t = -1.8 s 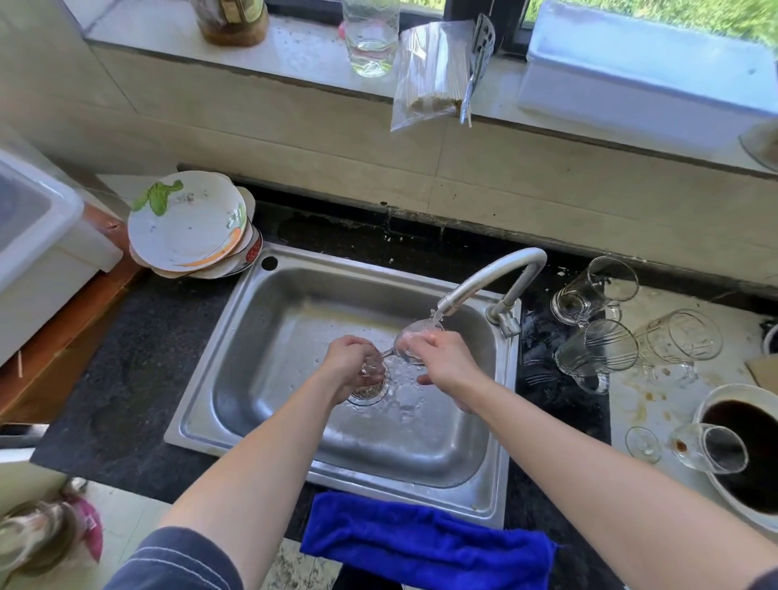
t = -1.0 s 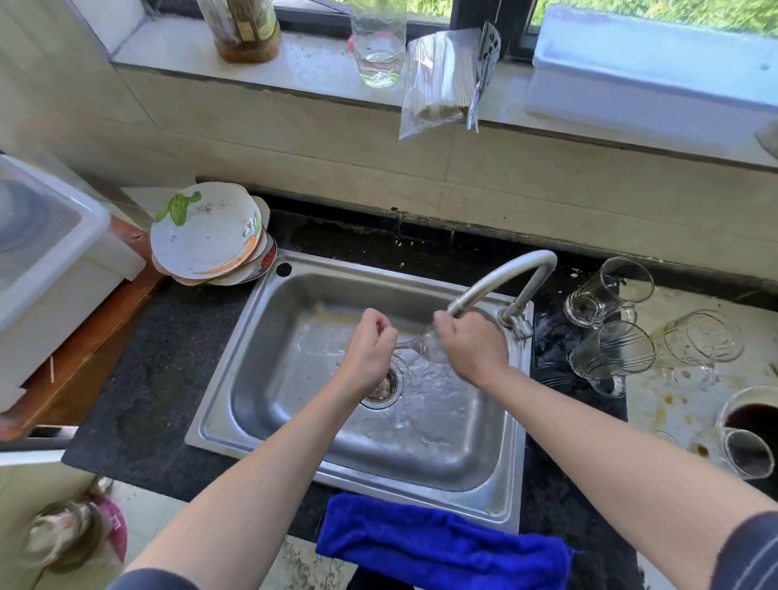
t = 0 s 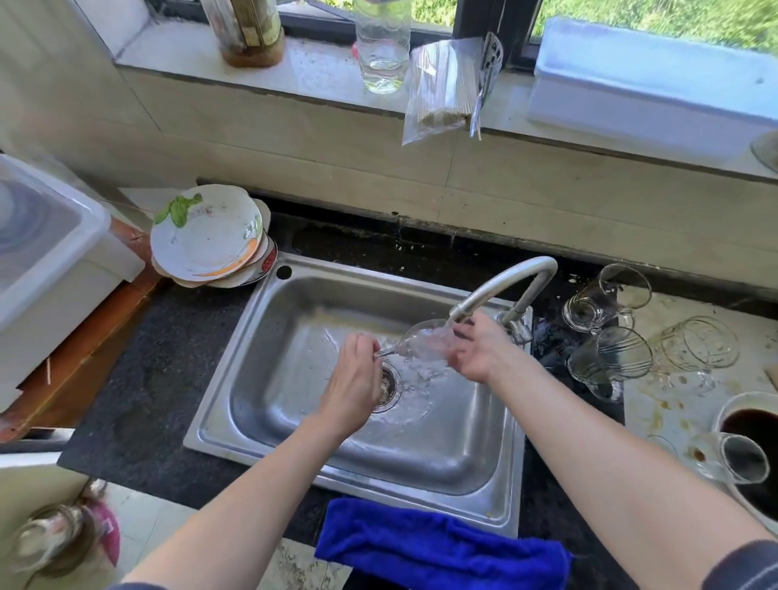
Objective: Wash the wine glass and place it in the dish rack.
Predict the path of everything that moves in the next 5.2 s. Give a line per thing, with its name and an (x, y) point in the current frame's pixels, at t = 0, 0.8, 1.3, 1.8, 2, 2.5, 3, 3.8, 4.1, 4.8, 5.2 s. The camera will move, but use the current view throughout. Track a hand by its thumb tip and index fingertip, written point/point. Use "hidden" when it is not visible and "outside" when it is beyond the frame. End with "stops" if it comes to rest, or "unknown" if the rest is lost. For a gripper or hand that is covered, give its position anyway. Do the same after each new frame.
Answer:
clear wine glass: (416, 342) (408, 327) (435, 342) (450, 338) (453, 339) (458, 345) (467, 339) (477, 336) (477, 342) (476, 368) (469, 361)
left hand: (376, 354)/(375, 354) (380, 356)/(379, 351) (408, 348)/(405, 349) (434, 343)/(428, 337) (440, 336)/(436, 337) (420, 335)/(430, 345) (433, 361)/(436, 326) (440, 359)/(451, 326) (435, 354)/(450, 332) (476, 334)/(476, 326) (456, 335)/(467, 330)
right hand: (456, 309)/(435, 326) (424, 327)/(431, 322) (462, 322)/(456, 342) (466, 324)/(473, 352) (457, 351)/(470, 371) (465, 368)/(466, 376) (486, 335)/(479, 347) (483, 344)/(483, 350) (489, 343)/(487, 357) (495, 364)/(480, 389) (459, 386)/(468, 362)

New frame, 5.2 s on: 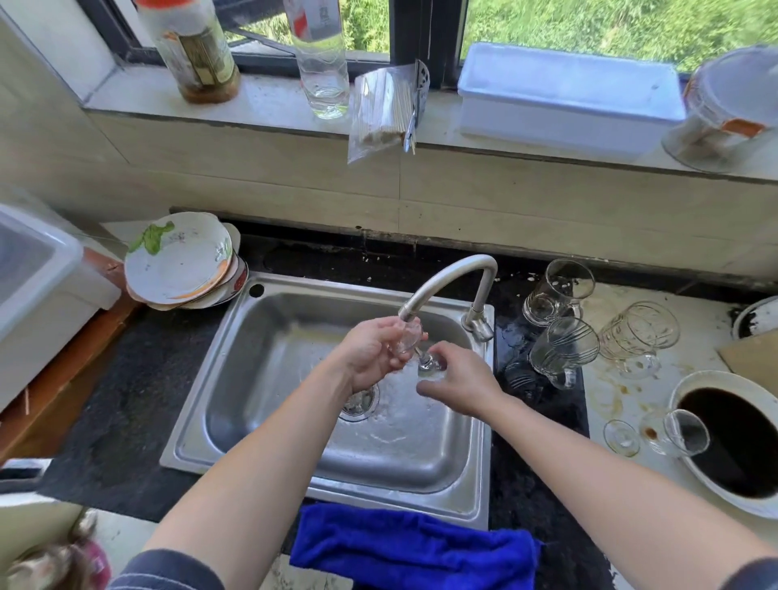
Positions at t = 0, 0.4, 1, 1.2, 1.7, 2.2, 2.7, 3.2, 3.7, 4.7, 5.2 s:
clear wine glass: (424, 359) (398, 352) (418, 375) (508, 412) outside hidden hidden hidden hidden hidden hidden
left hand: (409, 335)/(419, 329) (320, 354)/(326, 347) (337, 373)/(350, 375) (399, 378)/(408, 383) (726, 571)/(724, 572) outside unknown
right hand: (417, 384)/(427, 361) (384, 340)/(395, 363) (420, 356)/(420, 366) (505, 378)/(494, 390) outside unknown

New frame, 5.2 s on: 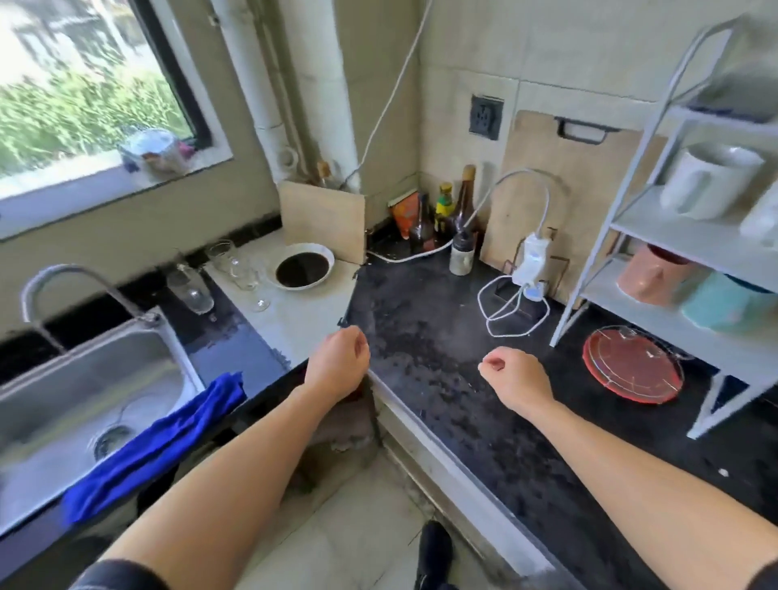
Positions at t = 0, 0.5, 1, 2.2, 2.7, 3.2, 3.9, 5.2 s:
clear wine glass: (249, 283) (249, 283) (249, 282) (95, 381) (82, 379) (80, 369) (75, 368) (77, 359)
left hand: (365, 341)/(366, 349) (214, 320)/(216, 328) (162, 340)/(167, 344) (85, 410)/(85, 410) (65, 405)/(69, 402) (66, 396)/(69, 396) (34, 394)/(36, 392) (57, 364)/(61, 362)
right hand: (481, 365)/(483, 367) (309, 294)/(313, 298) (235, 287)/(249, 263) (47, 367)/(83, 356) (44, 371)/(57, 359) (56, 363)/(55, 350) (46, 342)/(79, 345) (65, 354)/(59, 354)

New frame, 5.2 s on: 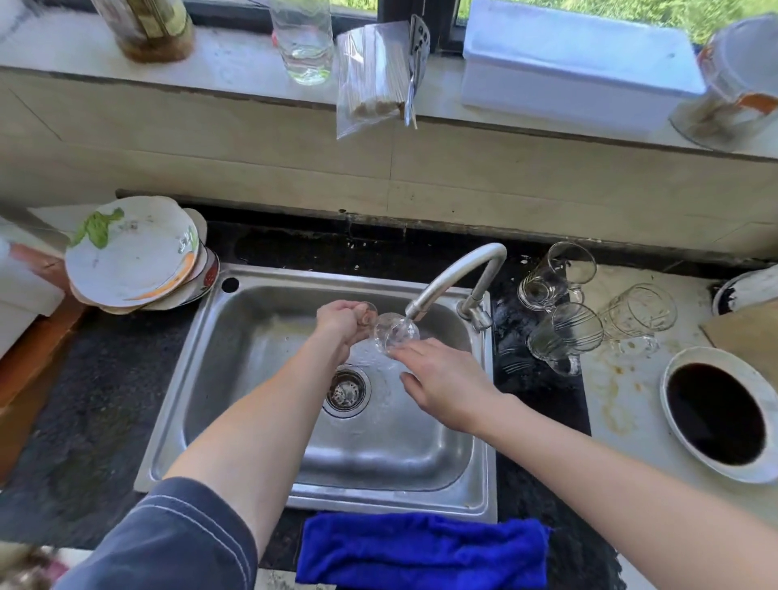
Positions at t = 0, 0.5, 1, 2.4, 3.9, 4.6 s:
clear wine glass: (388, 331) (388, 337) (380, 346) (392, 327) (380, 355) (377, 342)
left hand: (364, 310)/(368, 309) (372, 323)/(377, 325) (366, 327)/(375, 330) (370, 332)/(378, 337) (368, 357)/(377, 355) (351, 314)/(338, 320)
right hand: (402, 368)/(389, 346) (399, 363)/(396, 358) (393, 367)/(389, 355) (388, 341)/(396, 348) (409, 372)/(404, 367) (387, 324)/(391, 316)

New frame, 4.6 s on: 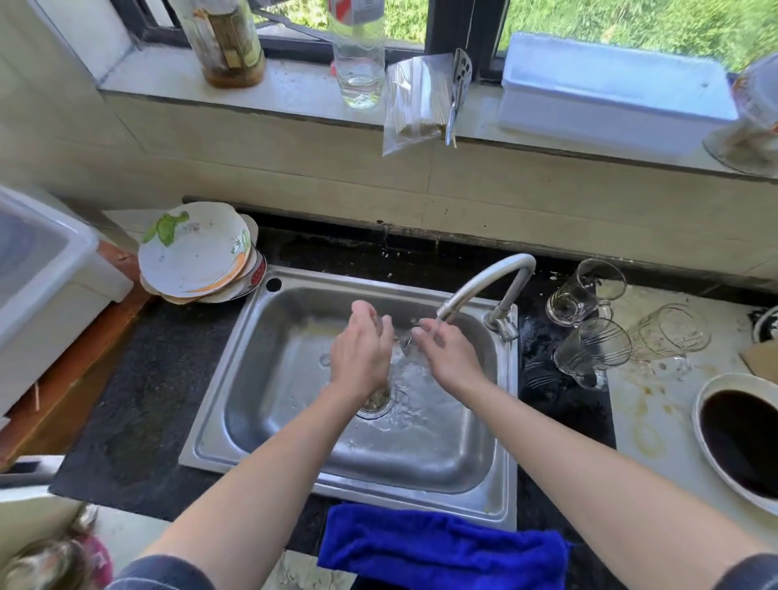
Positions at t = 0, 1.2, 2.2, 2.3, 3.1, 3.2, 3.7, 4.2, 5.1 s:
clear wine glass: (407, 342) (411, 334) (417, 341) (406, 334) (409, 336) (412, 332) (407, 353) (439, 345) (481, 356)
left hand: (385, 313)/(373, 318) (366, 330)/(368, 345) (366, 336)/(371, 347) (354, 335)/(359, 345) (368, 361)/(370, 365) (371, 342)/(368, 352) (364, 337)/(361, 347) (422, 338)/(408, 338) (439, 330)/(445, 333)
right hand: (417, 325)/(421, 319) (422, 296)/(412, 314) (437, 309)/(421, 313) (424, 311)/(419, 318) (448, 297)/(420, 305) (481, 303)/(440, 301) (406, 318)/(402, 338) (427, 358)/(447, 321) (475, 353)/(494, 327)

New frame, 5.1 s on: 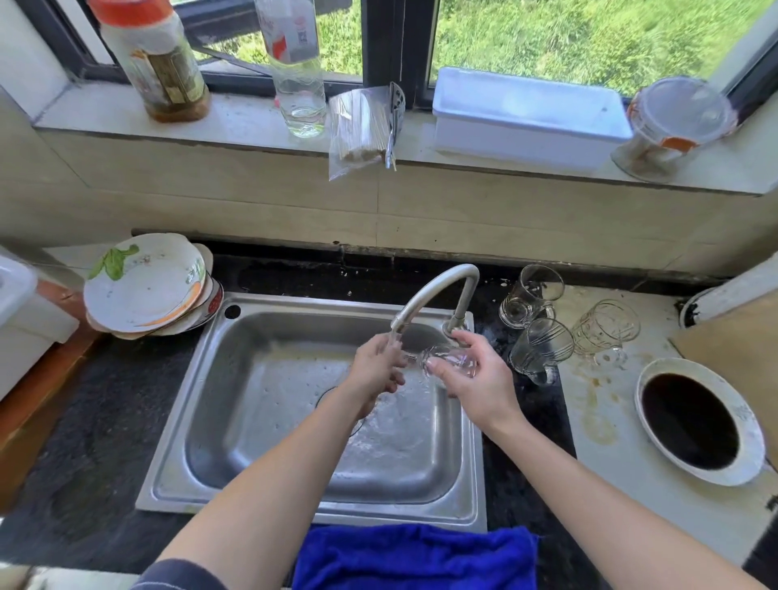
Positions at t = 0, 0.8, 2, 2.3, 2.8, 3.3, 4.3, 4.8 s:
clear wine glass: (438, 362) (421, 380) (390, 362) (478, 365) outside outside hidden hidden
left hand: (398, 341)/(404, 344) (409, 341)/(413, 342) (304, 380)/(314, 372) (381, 378)/(387, 377) (656, 487)/(645, 487) outside unknown
right hand: (430, 360)/(447, 334) (434, 377)/(421, 403) (377, 352)/(380, 365) (462, 357)/(465, 374) outside outside unknown

